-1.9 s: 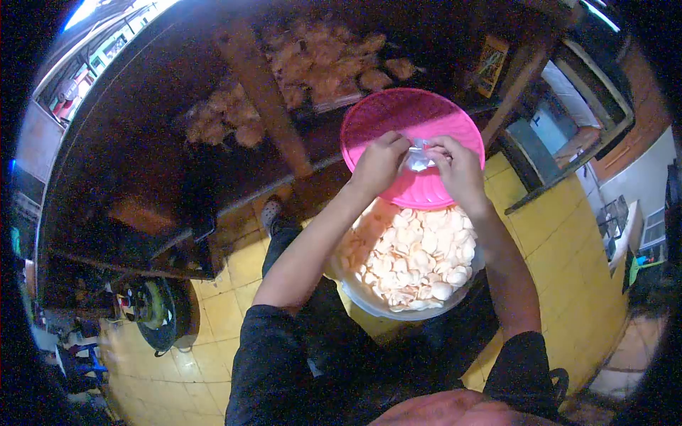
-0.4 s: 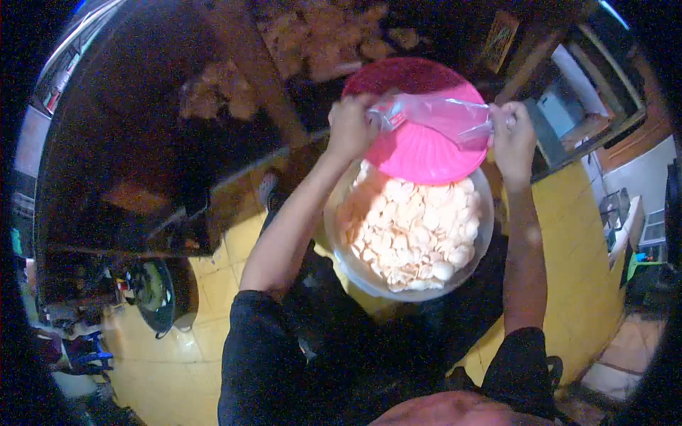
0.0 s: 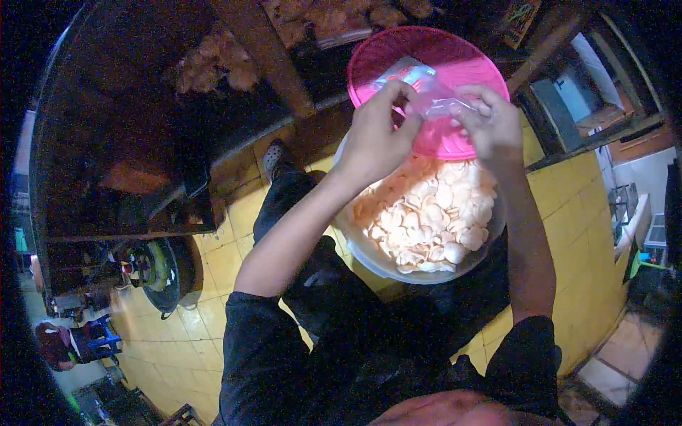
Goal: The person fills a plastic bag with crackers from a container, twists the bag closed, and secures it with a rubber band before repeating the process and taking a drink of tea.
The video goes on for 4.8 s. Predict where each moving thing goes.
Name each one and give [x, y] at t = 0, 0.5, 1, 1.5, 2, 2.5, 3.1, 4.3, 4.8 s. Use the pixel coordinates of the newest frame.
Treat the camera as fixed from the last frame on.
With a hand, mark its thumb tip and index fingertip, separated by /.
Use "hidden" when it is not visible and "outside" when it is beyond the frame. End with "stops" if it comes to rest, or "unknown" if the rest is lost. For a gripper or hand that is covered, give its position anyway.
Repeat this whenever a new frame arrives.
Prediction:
clear plastic bag: [439, 103] [434, 109] [431, 120] [405, 107] [433, 152] [409, 139] [405, 138] [389, 148] [447, 169]
left hand: [418, 110]/[414, 99] [427, 129]/[416, 115] [410, 105]/[414, 106] [390, 109]/[397, 113] [418, 144]/[428, 140] [460, 177]/[463, 142] [466, 185]/[476, 147] [455, 163]/[468, 142] [448, 138]/[458, 136]
right hand: [451, 108]/[452, 89] [437, 109]/[437, 93] [451, 122]/[456, 106] [466, 231]/[460, 189] [464, 234]/[454, 208] [465, 155]/[464, 153] [459, 161]/[457, 149] [462, 167]/[456, 150] [478, 157]/[467, 131]

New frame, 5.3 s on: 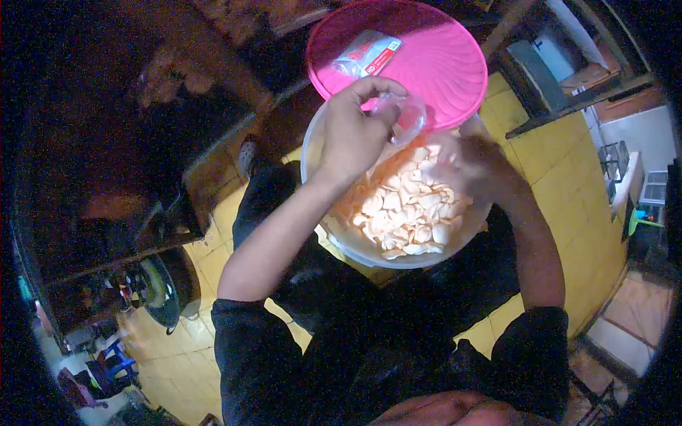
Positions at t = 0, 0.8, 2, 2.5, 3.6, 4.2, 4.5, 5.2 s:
clear plastic bag: [401, 126] [407, 137] [421, 155] [410, 164] [410, 163] [413, 163] [421, 144] [429, 173]
left hand: [396, 105]/[403, 95] [399, 116]/[416, 107] [450, 175]/[453, 122] [421, 144]/[426, 112] [405, 133]/[418, 123] [418, 131]/[428, 118] [408, 122]/[418, 102] [451, 144]/[459, 149]
right hand: [433, 163]/[428, 117] [443, 189]/[432, 172] [455, 129]/[446, 140] [435, 158]/[428, 131] [456, 123]/[442, 106] [448, 131]/[452, 121] [443, 133]/[440, 120] [508, 85]/[486, 78]

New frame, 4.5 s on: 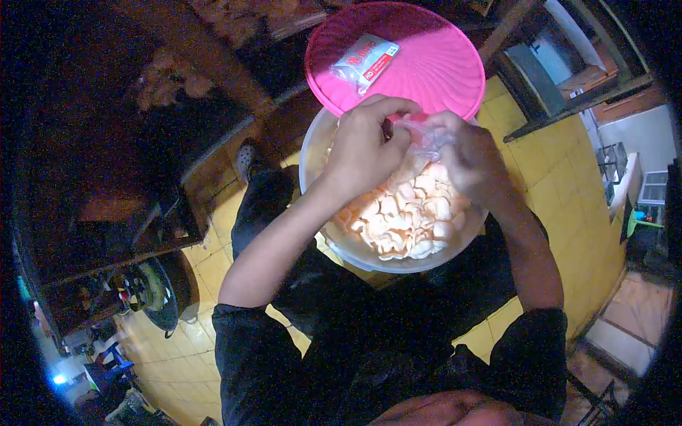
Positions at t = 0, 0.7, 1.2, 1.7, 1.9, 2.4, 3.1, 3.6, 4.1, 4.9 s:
clear plastic bag: [418, 149] [425, 177] [431, 195] [394, 64] [368, 60] [421, 165] [415, 125] [427, 128] [419, 129] [417, 160]
left hand: [405, 127]/[415, 107] [447, 149]/[455, 153] [458, 157]/[468, 174] [424, 90]/[433, 117] [412, 88]/[428, 109] [411, 136]/[396, 143] [425, 125]/[410, 107] [427, 121]/[417, 104] [419, 118]/[410, 92] [410, 115]/[406, 102]
right hand: [439, 138]/[436, 124] [504, 89]/[482, 83] [435, 161]/[446, 134] [493, 95]/[462, 123] [471, 120]/[447, 119] [423, 147]/[419, 128] [437, 88]/[436, 87] [428, 86]/[418, 83] [427, 87]/[419, 77] [424, 115]/[421, 113]

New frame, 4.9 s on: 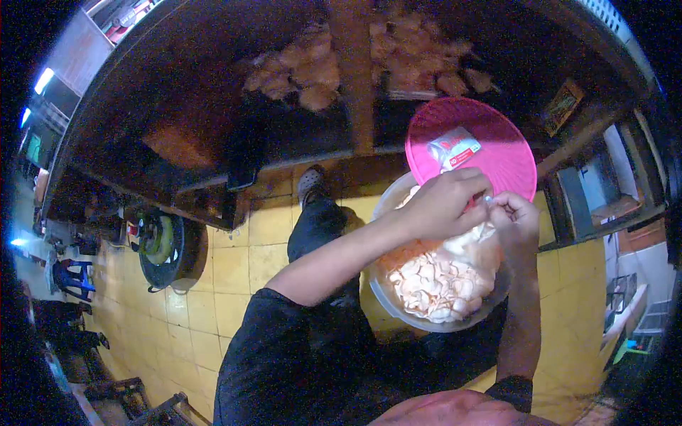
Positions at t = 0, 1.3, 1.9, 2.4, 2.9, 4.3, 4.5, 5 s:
clear plastic bag: [474, 240] [447, 218] [447, 227] [368, 242] hidden hidden hidden hidden
clear plastic bag: hidden hidden hidden hidden hidden [455, 169] [433, 161] [401, 159]
left hand: [485, 206]/[484, 196] [451, 199]/[447, 191] [451, 201]/[460, 190] [369, 216]/[368, 206] [400, 181]/[397, 171] [445, 164]/[440, 163] [434, 160]/[428, 146] [407, 175]/[417, 174]
right hand: [489, 209]/[488, 206] [468, 205]/[466, 194] [464, 199]/[458, 202] [438, 209]/[429, 210] [445, 168]/[453, 163] [474, 180]/[473, 169] [465, 177]/[464, 170] [384, 257]/[400, 252]

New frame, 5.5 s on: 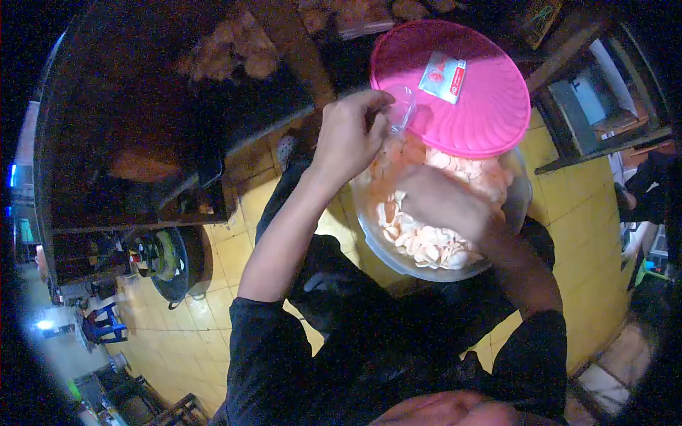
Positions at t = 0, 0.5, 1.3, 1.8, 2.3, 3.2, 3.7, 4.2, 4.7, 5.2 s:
clear plastic bag: [399, 112] [424, 143] [363, 136] [387, 150] [390, 141] [414, 163] [416, 163] [416, 163] [414, 166] [386, 141]
left hand: [380, 115]/[389, 102] [425, 139]/[435, 111] [445, 163]/[436, 116] [381, 134]/[387, 125] [377, 123]/[387, 115] [418, 136]/[414, 126] [432, 150]/[417, 123] [420, 141]/[421, 132] [407, 142]/[411, 140] [364, 120]/[378, 113]
right hand: [409, 202]/[402, 191] [450, 110]/[441, 103] [444, 139]/[430, 124] [406, 151]/[407, 135] [402, 217]/[392, 207] [431, 156]/[429, 121] [427, 152]/[425, 131] [428, 145]/[432, 134] [420, 149]/[432, 142] [403, 223]/[402, 216]

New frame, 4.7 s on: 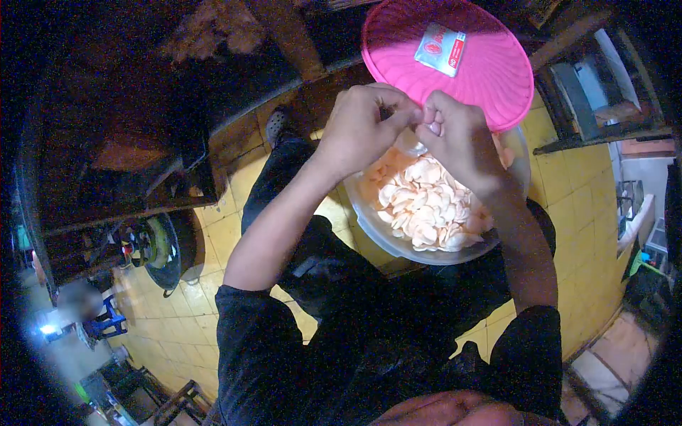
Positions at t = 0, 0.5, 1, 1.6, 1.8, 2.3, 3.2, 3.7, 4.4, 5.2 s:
clear plastic bag: [410, 142] [379, 115] [388, 123] [394, 143] [397, 144] [402, 142] [387, 140] [392, 133] [393, 118] [427, 159]
single white cracker: hidden hidden hidden hidden hidden [439, 102] [407, 103] [426, 90] [491, 371] hidden
left hand: [402, 116]/[407, 113] [354, 92]/[370, 84] [373, 100]/[386, 88] [425, 97]/[427, 95] [421, 101]/[423, 97] [421, 114]/[420, 94] [384, 85]/[393, 79] [388, 82]/[398, 79] [384, 70]/[394, 66] [451, 152]/[454, 147]
right hand: [417, 123]/[430, 115] [397, 203]/[397, 195] [433, 120]/[418, 105] [428, 113]/[420, 97] [426, 110]/[426, 90] [436, 105]/[433, 84] [413, 117]/[418, 93] [437, 101]/[436, 86] [473, 244]/[466, 203] [503, 80]/[500, 64]

